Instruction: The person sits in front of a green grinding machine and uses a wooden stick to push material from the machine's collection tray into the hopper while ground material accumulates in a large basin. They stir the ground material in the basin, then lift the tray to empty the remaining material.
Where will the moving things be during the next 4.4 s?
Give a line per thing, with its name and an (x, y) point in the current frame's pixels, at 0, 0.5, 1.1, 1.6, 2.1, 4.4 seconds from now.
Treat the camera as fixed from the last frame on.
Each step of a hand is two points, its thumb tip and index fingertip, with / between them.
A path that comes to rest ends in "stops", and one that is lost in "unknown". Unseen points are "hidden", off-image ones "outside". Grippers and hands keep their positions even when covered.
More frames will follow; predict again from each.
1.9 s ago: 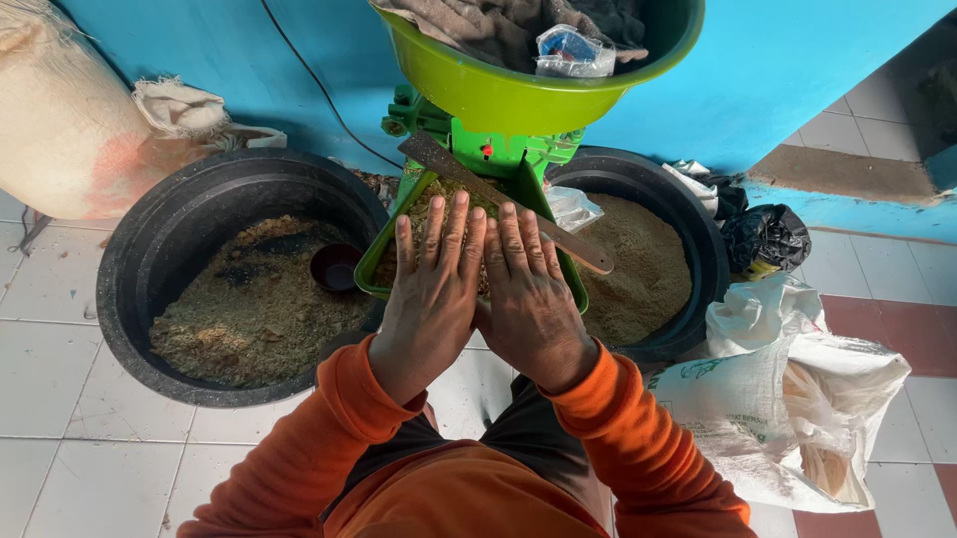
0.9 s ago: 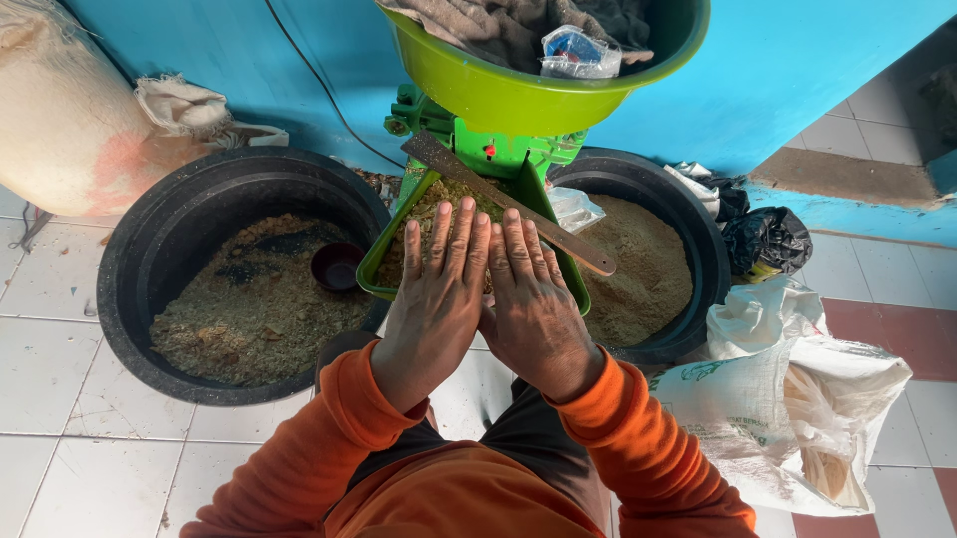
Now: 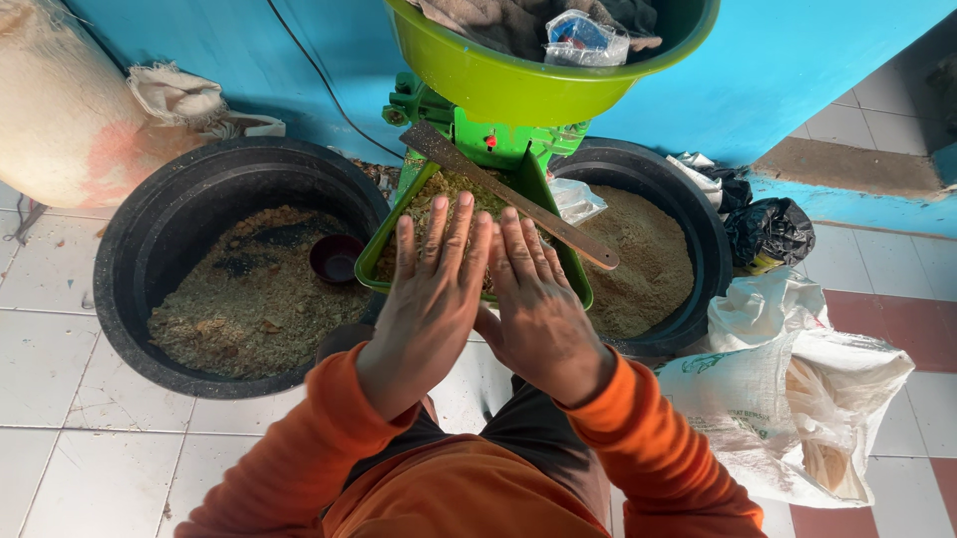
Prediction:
left hand: (461, 283)/(478, 211) (477, 296)/(494, 220) (464, 288)/(482, 224) (464, 291)/(484, 228) (339, 459)/(137, 349) outside
right hand: (468, 309)/(499, 219) (492, 329)/(514, 236) (473, 322)/(487, 244) (474, 318)/(493, 240) (891, 409)/outside (578, 204)/(580, 172)

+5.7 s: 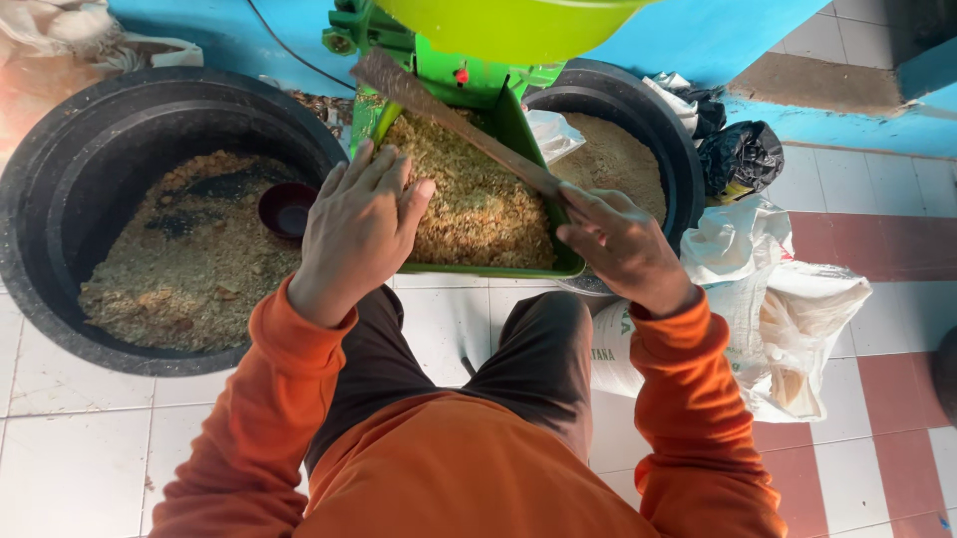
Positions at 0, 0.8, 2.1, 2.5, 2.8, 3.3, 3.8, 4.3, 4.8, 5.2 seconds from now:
flat wooden stick: (481, 140) (514, 191) (529, 182) (505, 191) (494, 183) (451, 253) (455, 234) (519, 252) (483, 167) (506, 160)
left hand: (423, 187)/(403, 163) (411, 179)/(402, 165) (415, 202)/(411, 179) (416, 199)/(410, 180) (417, 192)/(411, 175) (445, 204)/(420, 193) (458, 196)/(421, 164) (433, 223)/(411, 235) (421, 211)/(405, 181) (412, 167)/(389, 166)
right hand: (560, 236)/(565, 186) (555, 223)/(560, 208) (542, 228)/(549, 211) (535, 236)/(540, 216) (520, 230)/(537, 218) (505, 223)/(537, 223) (504, 202)/(528, 197) (582, 221)/(605, 210) (528, 225)/(549, 209) (535, 202)/(556, 188)

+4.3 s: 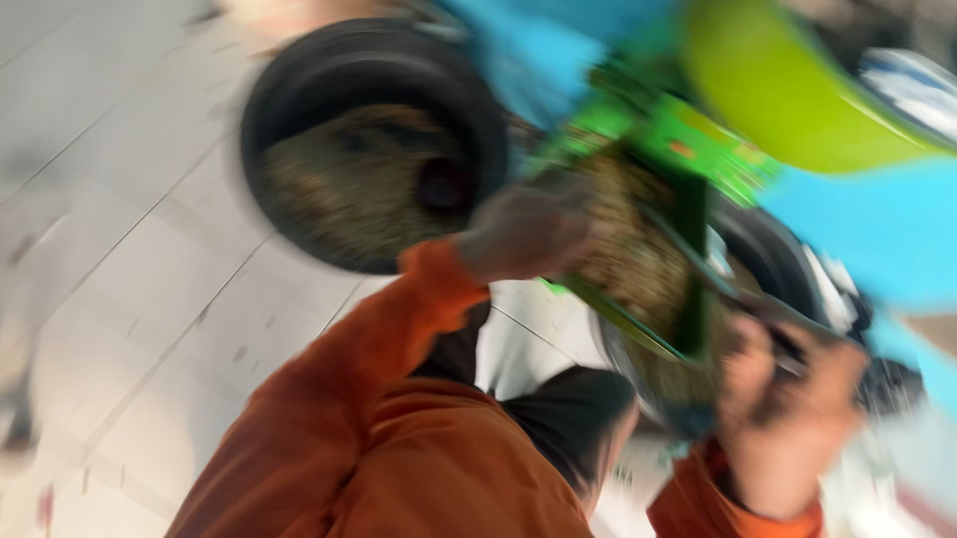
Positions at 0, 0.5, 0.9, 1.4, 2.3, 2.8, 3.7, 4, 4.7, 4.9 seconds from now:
flat wooden stick: (718, 284) (684, 221) (705, 222) (705, 257) (729, 263) (700, 259) (703, 240) (691, 223) (691, 246) (709, 285)
left hand: (577, 249)/(551, 249) (588, 229)/(585, 201) (589, 196)/(569, 185) (588, 205)/(572, 189) (579, 231)/(581, 218) (582, 233)/(580, 198) (578, 225)/(577, 189) stops
right hand: (736, 314)/(765, 318) (683, 289)/(713, 286) (706, 273)/(735, 272) (712, 293)/(741, 299) (754, 337)/(772, 327) (694, 306)/(719, 309) (697, 289)/(727, 291) (679, 268)/(707, 272) (674, 296)/(696, 300) (727, 335)/(759, 344)

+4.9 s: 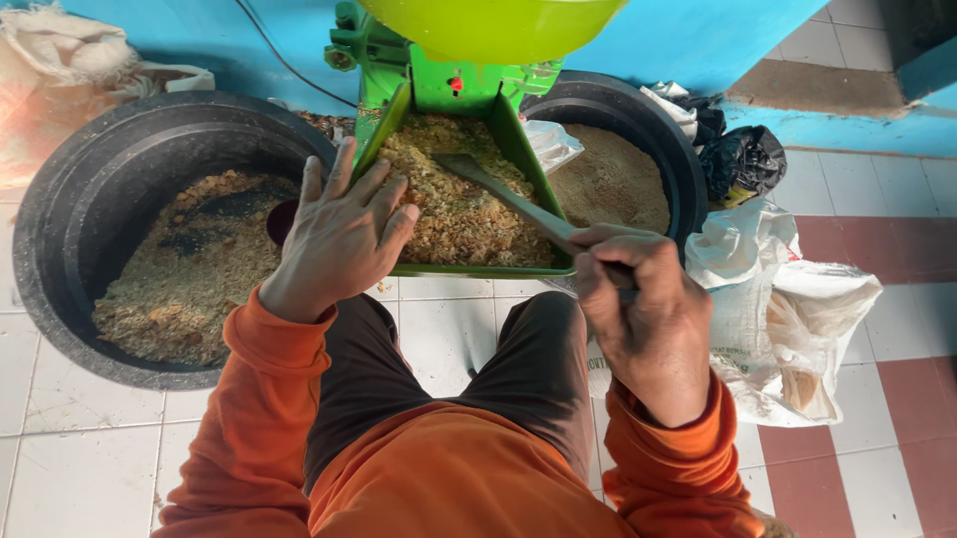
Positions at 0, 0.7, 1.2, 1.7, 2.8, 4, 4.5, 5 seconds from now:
flat wooden stick: (531, 212) (530, 191) (518, 202) (485, 186) (525, 188) (530, 192) (518, 219) (475, 191)
right hand: (570, 245)/(596, 238) (580, 255)/(595, 244) (539, 241)/(557, 231) (500, 243)/(514, 234) (549, 236)/(565, 231) (557, 246)/(570, 240) (573, 267)/(595, 257) (485, 251)/(499, 241)

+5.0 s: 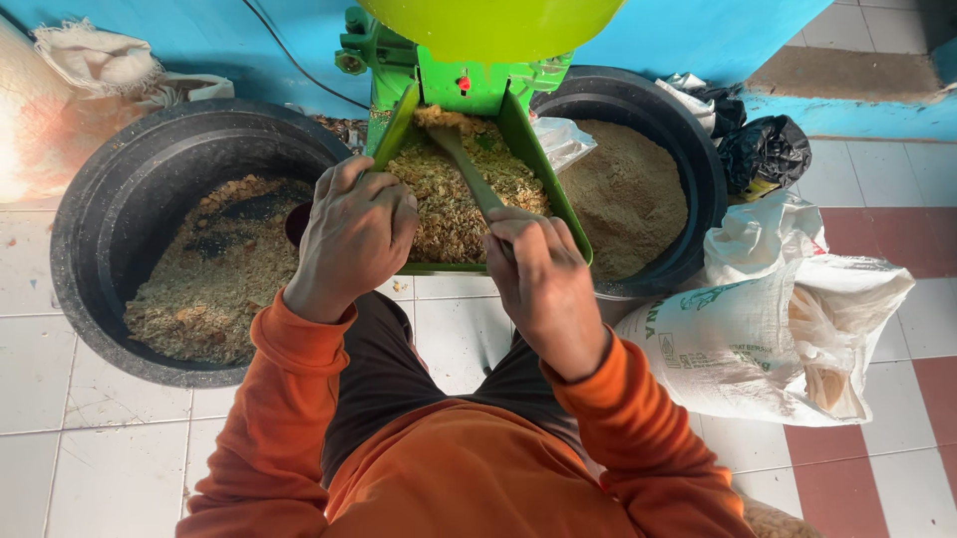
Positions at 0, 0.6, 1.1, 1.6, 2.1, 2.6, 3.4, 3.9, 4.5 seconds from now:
flat wooden stick: (481, 190) (492, 181) (540, 189) (520, 182) (510, 174) (564, 207) (521, 203) (521, 186) (482, 189)
right hand: (493, 250)/(506, 239) (510, 242)/(517, 231) (586, 238)/(589, 224) (535, 226)/(543, 220) (527, 218)/(535, 211) (637, 230)/(657, 210) (553, 255)/(561, 250) (549, 241)/(556, 233) (510, 243)/(515, 239)

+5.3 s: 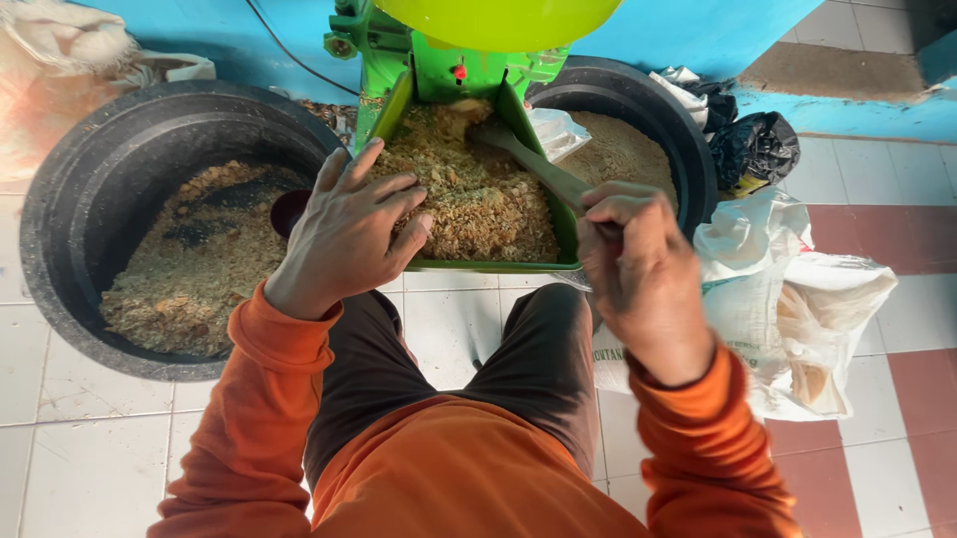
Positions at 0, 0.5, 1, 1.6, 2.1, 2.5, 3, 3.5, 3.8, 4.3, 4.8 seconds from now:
flat wooden stick: (558, 181) (524, 179) (549, 190) (491, 169) (501, 180) (485, 187) (478, 173) (554, 194) (602, 219) (534, 188) (545, 190)
left hand: (428, 223)/(419, 194) (417, 216)/(411, 195) (418, 209)/(408, 193) (412, 202)/(397, 197) (414, 207)/(405, 194) (412, 204)/(405, 191) (413, 206)/(404, 190) (417, 210)/(409, 194) (424, 219)/(418, 196) (458, 236)/(461, 226) (430, 206)/(438, 192)
right hand: (582, 219)/(614, 202) (542, 241)/(560, 233) (576, 238)/(597, 231) (500, 226)/(506, 213) (544, 236)/(556, 216) (502, 243)/(516, 234) (488, 250)/(497, 237) (602, 258)/(613, 242) (671, 260)/(686, 236) (554, 243)/(563, 235) (547, 225)/(564, 215)

